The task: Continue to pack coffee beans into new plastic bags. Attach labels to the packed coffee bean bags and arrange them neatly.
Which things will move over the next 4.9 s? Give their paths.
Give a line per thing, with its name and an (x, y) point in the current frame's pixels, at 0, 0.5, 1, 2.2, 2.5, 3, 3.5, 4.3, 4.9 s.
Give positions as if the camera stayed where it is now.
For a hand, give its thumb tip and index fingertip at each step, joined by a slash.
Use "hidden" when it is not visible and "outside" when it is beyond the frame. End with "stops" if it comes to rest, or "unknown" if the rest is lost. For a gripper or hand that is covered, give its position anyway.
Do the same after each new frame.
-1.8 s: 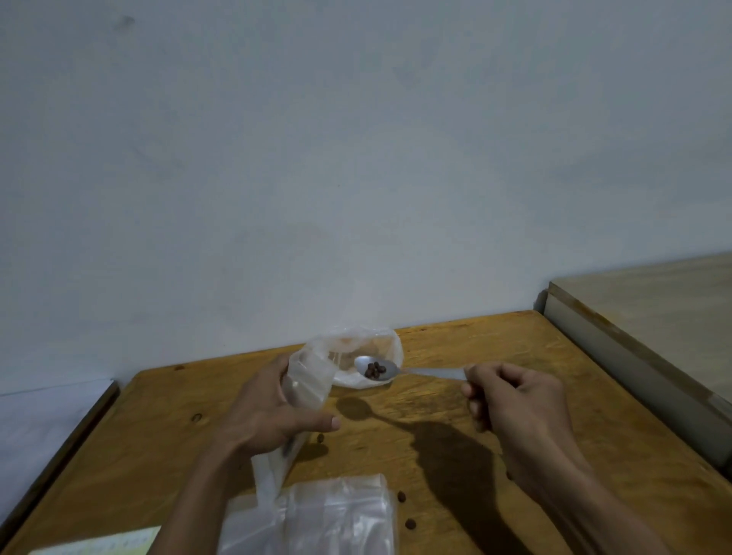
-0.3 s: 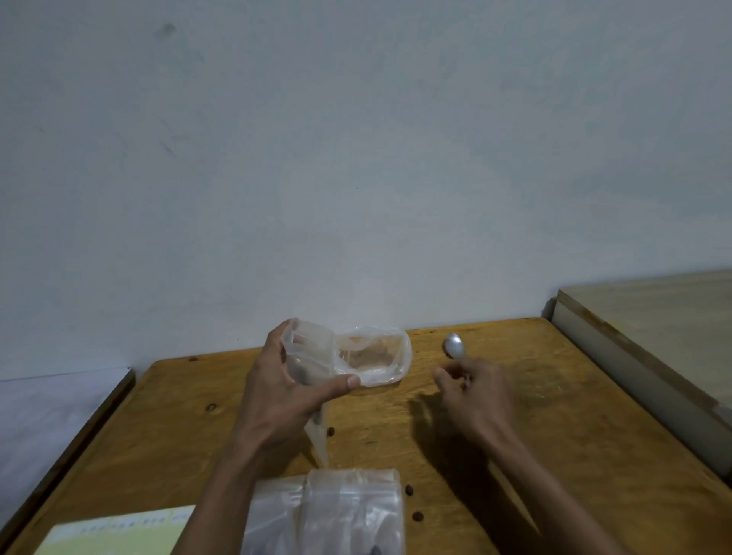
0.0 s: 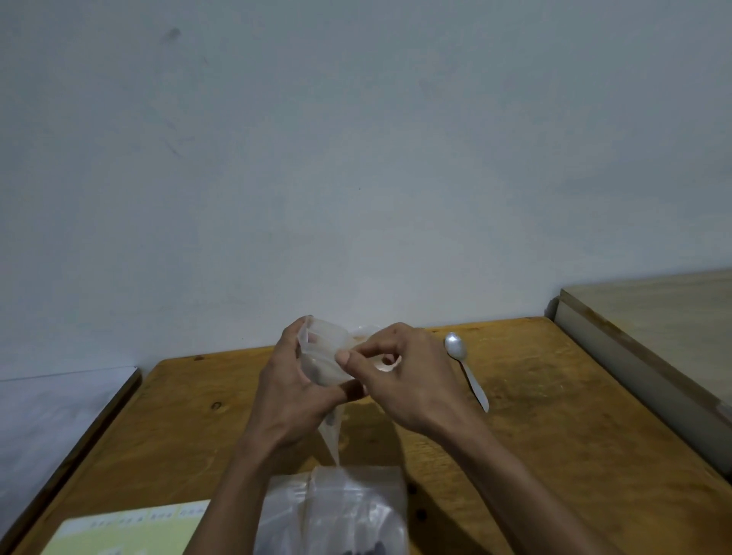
zip bag with a few coffee beans: (327, 378) (349, 387) (342, 397) outside outside outside outside outside (35, 520)
small white label: hidden hidden hidden outside outside (78, 540) (71, 539) (31, 495) (71, 456)
left hand: (370, 386)/(310, 308) (329, 346)/(326, 339) (338, 357)/(339, 353) outside outside outside outside outside/(35, 466) (62, 457)/(46, 439)
right hand: (343, 347)/(349, 350) (390, 321)/(388, 330) (361, 350)/(361, 349) (91, 553)/(111, 544) (102, 552)/outside (106, 546)/outside (91, 525)/(92, 535) (31, 488)/(31, 453) (76, 450)/(102, 440)

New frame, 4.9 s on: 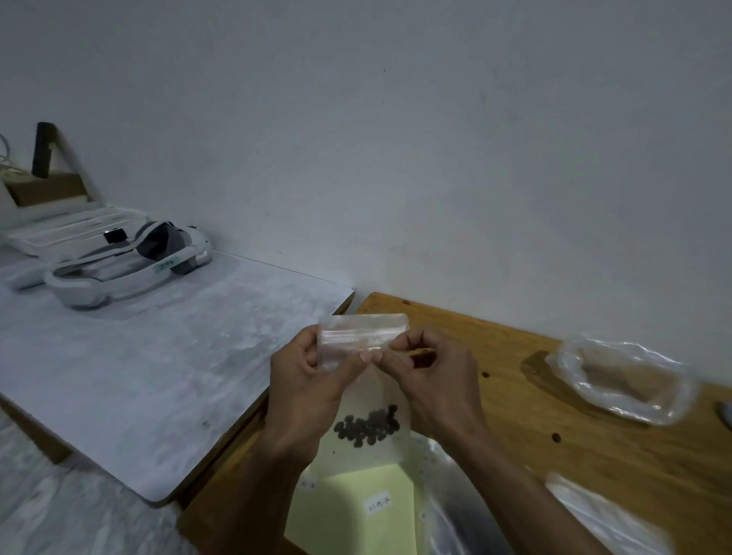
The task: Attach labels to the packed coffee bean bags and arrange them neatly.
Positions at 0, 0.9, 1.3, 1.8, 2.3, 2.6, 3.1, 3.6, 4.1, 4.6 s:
zip bag with a few coffee beans: (364, 395) (391, 328) stops
zip bag of coffee beans: (457, 509) (457, 509) (457, 509) (471, 543) (421, 451) (333, 388) (322, 384) (355, 406) (376, 417) (403, 367)
small white label: (371, 352) (396, 307) (396, 311) stops
small white label: (364, 456) (364, 456) (364, 456) (364, 456) (364, 456) (364, 456) (364, 456) (366, 380) (381, 375) (406, 333)
left hand: (369, 351)/(350, 330) (390, 333)/(371, 302) (385, 326)/(371, 307) (475, 497)/(428, 472) (433, 371)/(430, 384) (329, 328)/(336, 342) (315, 325)/(320, 335) (347, 338)/(360, 352) (384, 379)/(380, 358) (416, 344)/(395, 317)
right hand: (373, 349)/(392, 350) (406, 329)/(416, 312) (409, 333)/(414, 324) (487, 516)/(485, 472) (455, 389)/(456, 382) (402, 388)/(398, 395) (375, 442)/(380, 454) (378, 377)/(384, 389) (387, 370)/(398, 366) (428, 359)/(434, 341)

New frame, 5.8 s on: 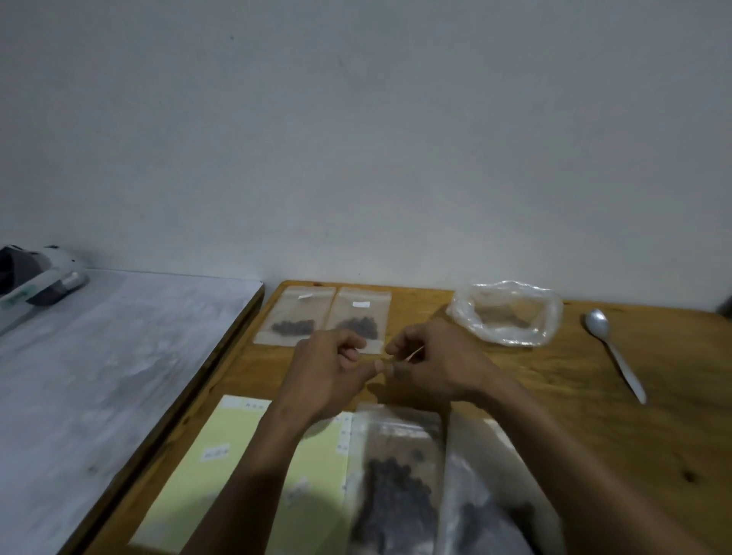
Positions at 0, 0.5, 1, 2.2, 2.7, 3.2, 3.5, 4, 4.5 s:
zip bag of coffee beans: (498, 498) (500, 526) (436, 412) (216, 411) (272, 421) (282, 396) (290, 338) (292, 304) (298, 309)
small white label: (297, 491) (297, 491) hidden (274, 427) (276, 370) (290, 351) (291, 305) (301, 282) (303, 293)
left hand: (383, 358)/(366, 338) (475, 435)/(459, 432) (407, 341)/(402, 352) (203, 351)/(219, 362) (263, 358)/(279, 358) (275, 347)/(277, 350) (288, 315)/(253, 310) (298, 314)/(273, 289) (303, 311)/(287, 293)
right hand: (379, 365)/(387, 354) (487, 438)/(475, 405) (450, 341)/(450, 322) (282, 421)/(290, 432) (283, 366)/(285, 374) (295, 356)/(320, 344) (321, 342)/(322, 327) (307, 308)/(313, 301) (326, 307)/(333, 295)

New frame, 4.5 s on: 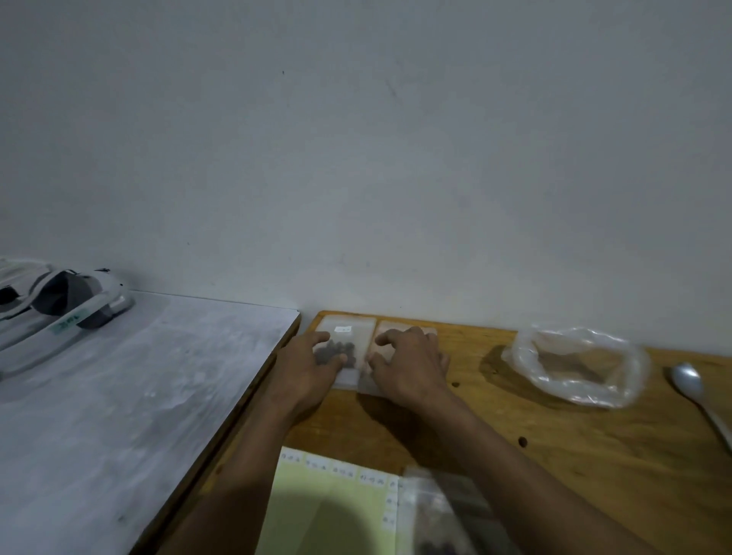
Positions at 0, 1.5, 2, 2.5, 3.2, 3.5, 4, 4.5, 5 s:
zip bag of coffee beans: (446, 521) (343, 426) (199, 429) (163, 440) (308, 458) (315, 454) (342, 394) (399, 352) (405, 358)
small white label: (247, 509) (247, 509) (247, 509) (247, 509) (303, 402) (308, 395) (334, 346) (401, 321) (405, 334)
left hand: (344, 352)/(328, 329) (306, 365)/(309, 381) (146, 359)/(160, 369) (106, 376)/(121, 383) (284, 376)/(293, 385) (303, 398)/(286, 377) (341, 368)/(298, 345) (397, 358)/(373, 321) (404, 359)/(382, 328)
right hand: (370, 349)/(376, 335) (371, 356)/(381, 342) (255, 498)/(269, 513) (248, 504)/(260, 526) (301, 401)/(316, 405) (308, 394)/(340, 385) (364, 384)/(367, 368) (406, 347)/(422, 333) (422, 361)/(433, 347)

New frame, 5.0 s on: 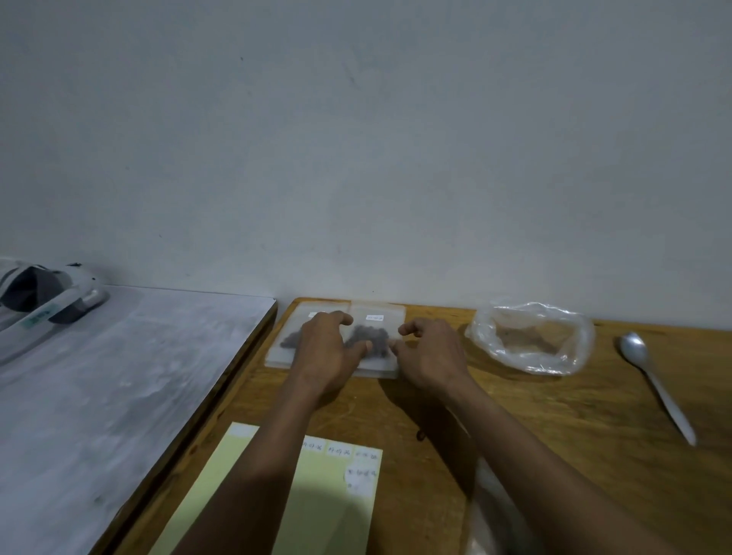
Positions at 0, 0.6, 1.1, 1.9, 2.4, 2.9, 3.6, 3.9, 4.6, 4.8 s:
zip bag of coffee beans: (498, 521) outside (519, 524) (166, 419) (157, 429) (261, 450) (288, 439) (279, 399) (308, 324) (310, 331)
small white label: (219, 540) (219, 540) (219, 540) (219, 540) (216, 538) (259, 386) (292, 381) (280, 350) (317, 295) (318, 307)
left hand: (370, 339)/(350, 311) (517, 500)/(481, 494) (443, 401)/(430, 396) (145, 352)/(161, 359) (136, 363)/(157, 368) (248, 367)/(263, 389) (287, 381)/(281, 371) (273, 348)/(260, 343) (304, 332)/(281, 303) (307, 337)/(287, 312)
right hand: (388, 340)/(400, 327) (535, 527)/(523, 475) (496, 397)/(495, 394) (216, 534)/(235, 512) (227, 521)/(233, 537) (265, 382)/(272, 385) (291, 378)/(322, 366) (316, 398)/(313, 380) (320, 324)/(328, 310) (321, 332)/(330, 323)

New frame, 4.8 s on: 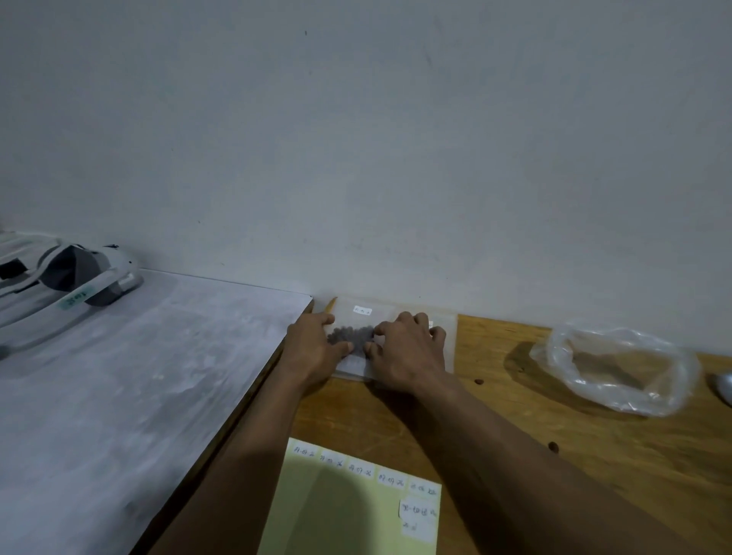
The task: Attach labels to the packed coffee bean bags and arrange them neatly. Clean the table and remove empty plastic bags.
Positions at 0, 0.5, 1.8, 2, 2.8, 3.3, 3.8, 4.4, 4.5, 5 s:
loose coffee bean: (486, 473) (486, 473) (485, 475) (560, 465) hidden hidden hidden hidden hidden hidden
left hand: (352, 344)/(330, 313) (429, 397)/(415, 367) (459, 444)/(456, 441) (471, 445)/(459, 431) (500, 464)/(466, 422) (514, 500)/(489, 479) (614, 492)/(577, 453) (621, 491)/(586, 447) (619, 490)/(584, 447) (625, 492)/(590, 453)
right hand: (369, 339)/(376, 329) (482, 372)/(485, 361) (491, 469)/(485, 469) (582, 470)/(550, 468) (590, 471)/(579, 487) outside outside outside outside outside

